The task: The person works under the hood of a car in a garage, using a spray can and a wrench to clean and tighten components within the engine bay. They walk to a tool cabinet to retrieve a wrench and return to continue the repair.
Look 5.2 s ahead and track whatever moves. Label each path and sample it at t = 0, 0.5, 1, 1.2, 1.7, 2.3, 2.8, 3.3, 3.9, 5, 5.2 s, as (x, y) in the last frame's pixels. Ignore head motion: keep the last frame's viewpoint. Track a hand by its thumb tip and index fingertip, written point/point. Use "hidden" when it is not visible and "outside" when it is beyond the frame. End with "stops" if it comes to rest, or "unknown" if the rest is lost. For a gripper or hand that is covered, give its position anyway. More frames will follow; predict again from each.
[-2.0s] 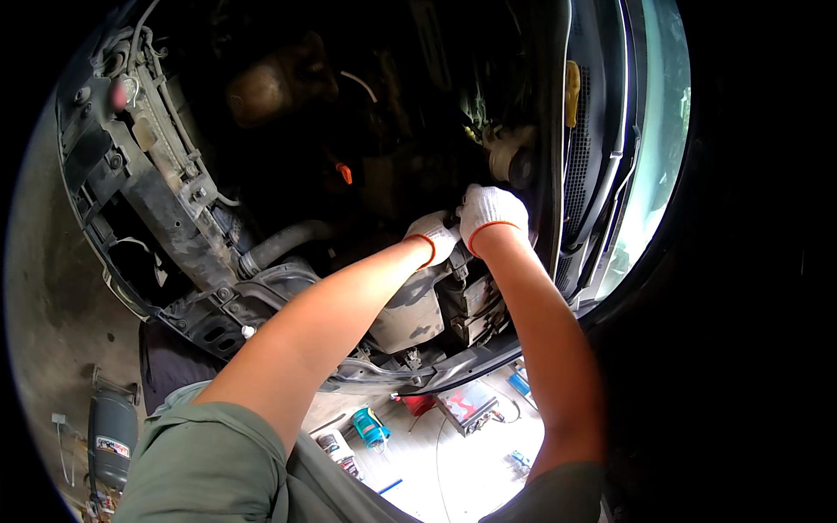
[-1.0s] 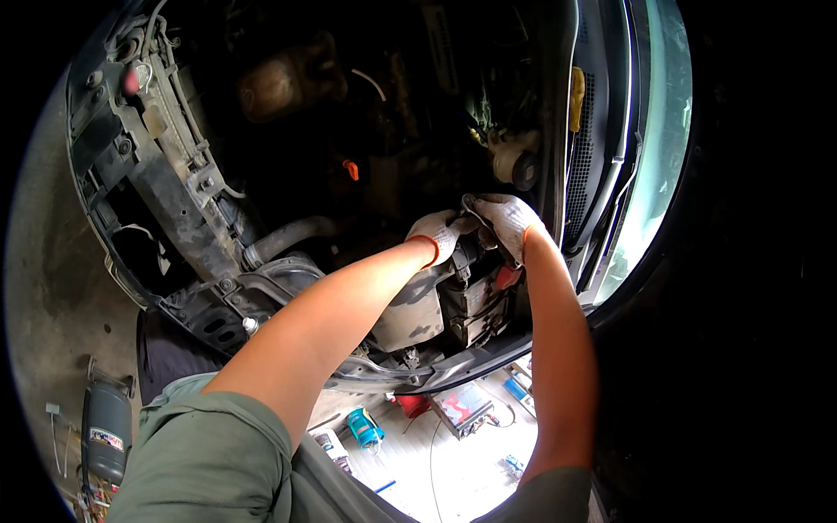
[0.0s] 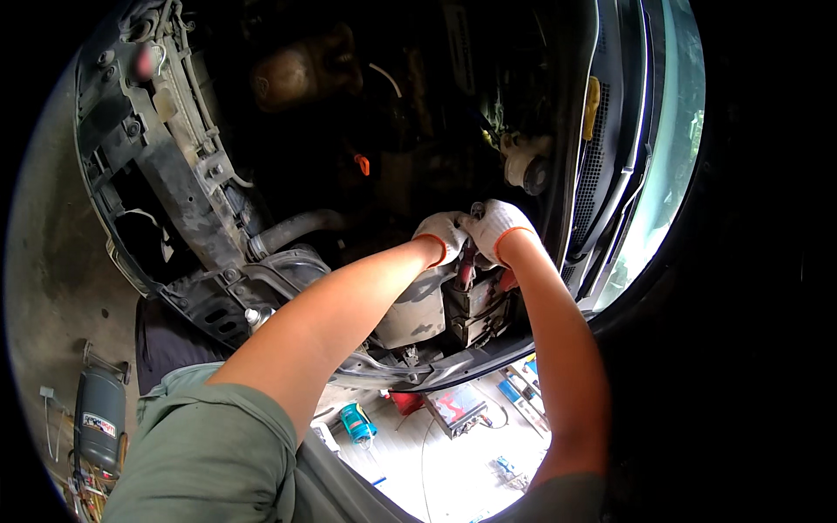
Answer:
ratchet wrench with extension and red-black handle: (471, 248) (471, 225) (471, 218) (471, 216) (487, 249) (480, 246) (475, 214) (473, 215) (473, 215) (312, 369) (290, 346)
left hand: (472, 224)/(471, 222) (471, 225)/(470, 219) (473, 223)/(472, 218) (472, 224)/(471, 218) (472, 225)/(472, 218) (474, 224)/(471, 220) (471, 226)/(470, 219) (472, 224)/(471, 219) (471, 224)/(470, 219) (433, 260)/(428, 227) (385, 260)/(390, 242)
right hand: (480, 227)/(485, 217) (479, 218)/(487, 217) (485, 217)/(486, 203) (485, 221)/(486, 203) (479, 220)/(492, 213) (480, 220)/(492, 215) (476, 223)/(494, 210) (483, 222)/(491, 211) (481, 224)/(488, 211) (325, 326)/(322, 318) (301, 304)/(297, 298)

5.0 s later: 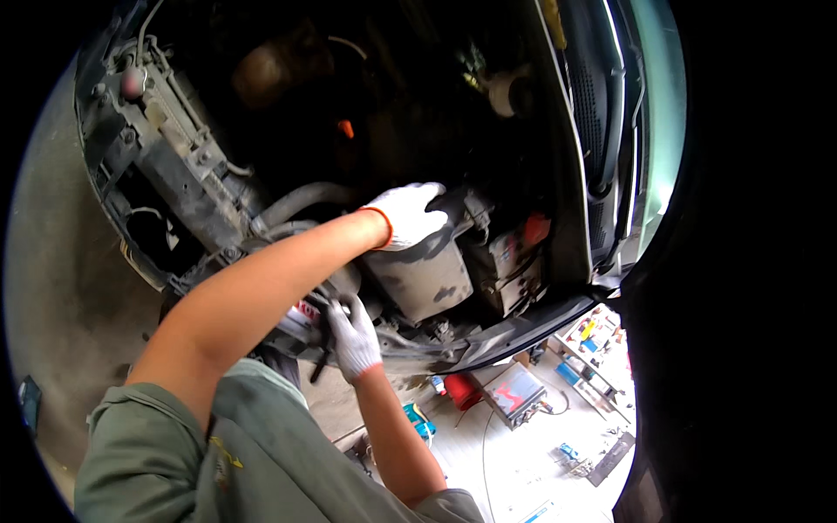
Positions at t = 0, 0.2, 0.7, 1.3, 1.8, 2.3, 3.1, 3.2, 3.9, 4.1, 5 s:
ratchet wrench with extension and red-black handle: (327, 346) (303, 324) (257, 302) (249, 286) (238, 276) (233, 267) stops
left hand: (443, 217)/(435, 188) (383, 215)/(389, 199) (243, 271)/(242, 244) (242, 322)/(242, 295) (235, 309)/(234, 293) (461, 240)/(439, 179) (463, 230)/(439, 193) (463, 230)/(439, 193) (470, 222)/(462, 171) (468, 221)/(463, 170) (472, 220)/(470, 163)
right hand: (338, 300)/(337, 295) (311, 280)/(308, 276) (267, 278)/(263, 268) (257, 317)/(251, 300) (480, 258)/(477, 241) (502, 161)/(509, 171) (486, 160)/(503, 180) (487, 161)/(504, 182) (498, 162)/(480, 163) (497, 162)/(479, 162) (502, 178)/(486, 172)

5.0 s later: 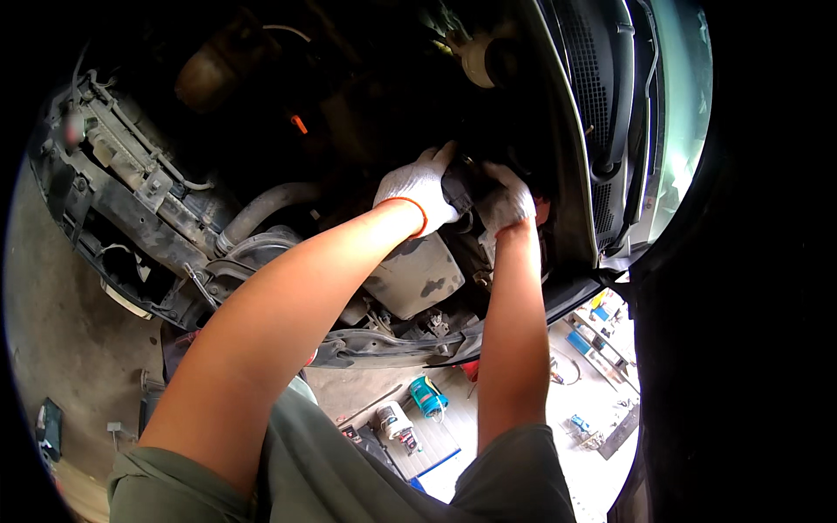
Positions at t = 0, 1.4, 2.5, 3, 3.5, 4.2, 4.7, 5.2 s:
ratchet wrench with extension and red-black handle: (203, 289) (203, 289) (203, 289) (203, 289) (203, 289) (215, 294) (420, 250) (480, 142)
dusty black air filter housing: (415, 267) (411, 266) (362, 253) stops
left hand: (456, 208)/(451, 141) (448, 210)/(419, 177) (473, 179)/(445, 150) (482, 185)/(455, 159) (409, 208)/(399, 178) (202, 336)/(195, 335) (363, 341)/(368, 316) (445, 179)/(439, 152)
right hand: (492, 154)/(473, 148) (471, 170)/(482, 132) (508, 161)/(488, 137) (505, 143)/(484, 130) (536, 194)/(532, 185) (256, 376)/(252, 357) (400, 283)/(421, 254) (463, 148)/(479, 136)

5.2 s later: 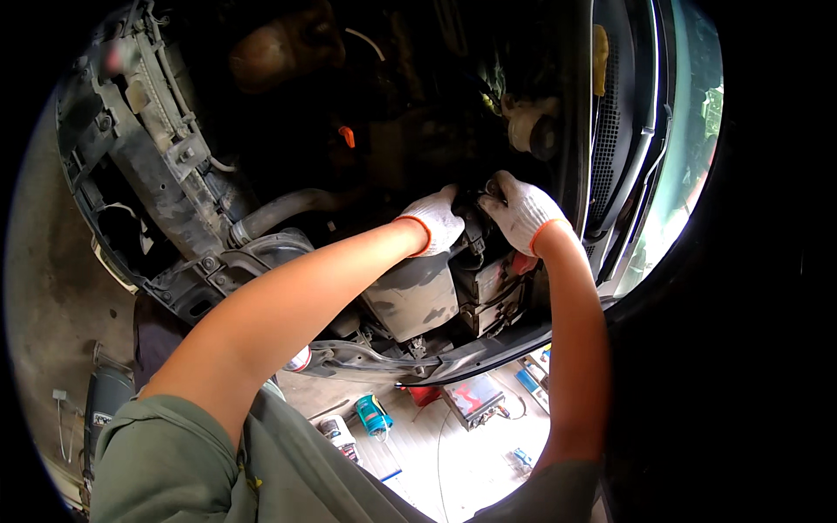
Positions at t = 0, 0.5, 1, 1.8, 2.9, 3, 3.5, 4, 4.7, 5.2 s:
ratchet wrench with extension and red-black handle: (496, 192) (511, 214) (504, 184) (501, 229) (472, 225) (479, 193) (511, 233) (476, 227) (499, 228) (524, 228)
left hand: (459, 219)/(455, 192) (464, 213)/(465, 197) (460, 216)/(462, 196) (465, 218)/(465, 201) (470, 219)/(468, 193) (468, 224)/(463, 198) (468, 223)/(464, 197) (469, 222)/(465, 200) stops
right hand: (485, 197)/(497, 188) (483, 174)/(497, 176) (489, 183)/(499, 181) (475, 190)/(490, 190) (481, 193)/(493, 186) (470, 188)/(492, 181) (485, 196)/(498, 185) (474, 193)/(493, 188) (488, 199)/(503, 190) (497, 202)/(489, 190)

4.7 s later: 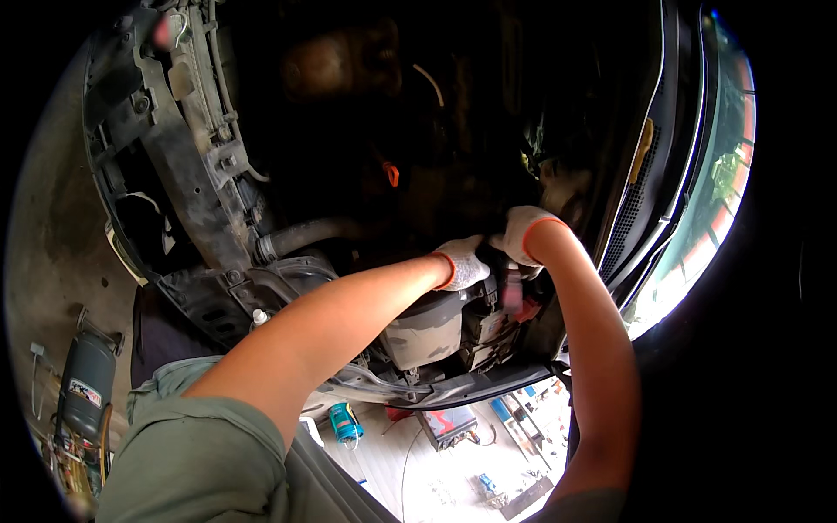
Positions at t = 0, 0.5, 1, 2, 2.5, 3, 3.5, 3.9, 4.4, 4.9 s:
ratchet wrench with extension and red-black handle: (510, 280) (532, 283) (528, 286) (503, 279) (225, 332) (230, 305) (210, 300) stops
dusty black air filter housing: (424, 326) (424, 326) (424, 326) (424, 326) (424, 326) (424, 326) (410, 304) (418, 319) (414, 314) (417, 304)
left hand: (483, 271)/(483, 244) (481, 271)/(486, 245) (484, 272)/(484, 243) (466, 280)/(461, 259) (205, 285)/(214, 286) (201, 274)/(199, 260) (339, 307)/(338, 280) (405, 332)/(384, 260) (397, 327)/(383, 257) (396, 325)/(388, 259)
right hand: (505, 252)/(519, 244) (512, 256)/(506, 241) (520, 259)/(517, 250) (515, 296)/(517, 293) (224, 345)/(236, 322) (354, 379)/(361, 367) (439, 349)/(433, 331) (444, 355)/(432, 335) (429, 352)/(418, 337) (436, 324)/(462, 312)

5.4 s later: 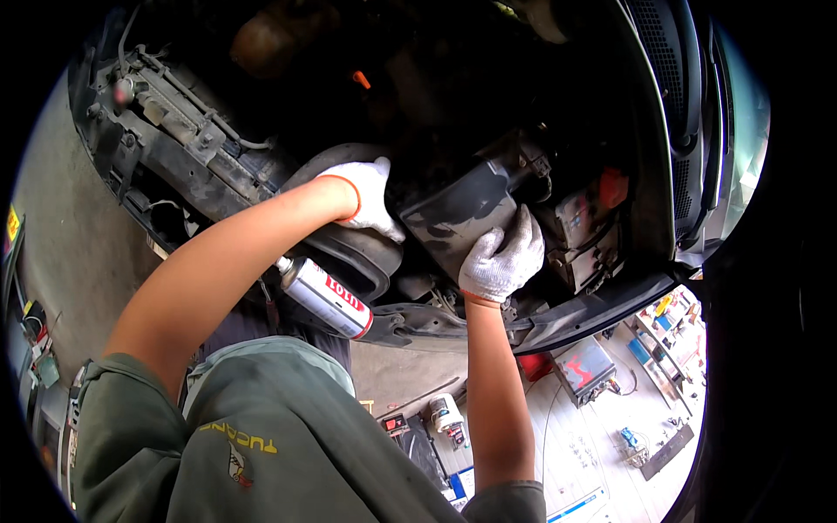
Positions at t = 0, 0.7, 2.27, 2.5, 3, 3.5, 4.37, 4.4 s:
dusty black air filter housing: (462, 220) (456, 222) (459, 204) (459, 200) (457, 197) (479, 230) (478, 227) (485, 230)
left hand: (398, 238)/(379, 175) (376, 204)/(371, 205) (468, 143)/(435, 152) (467, 141)/(443, 143) (482, 135)/(458, 127) (491, 216)/(515, 195) (495, 210)/(518, 189) (499, 212)/(522, 190)
right hand: (498, 232)/(525, 209) (496, 231)/(524, 208) (498, 224)/(526, 201) (497, 222)/(526, 201) (496, 225)/(523, 208) (512, 267)/(511, 261) (468, 266)/(462, 260) (462, 271)/(455, 263)

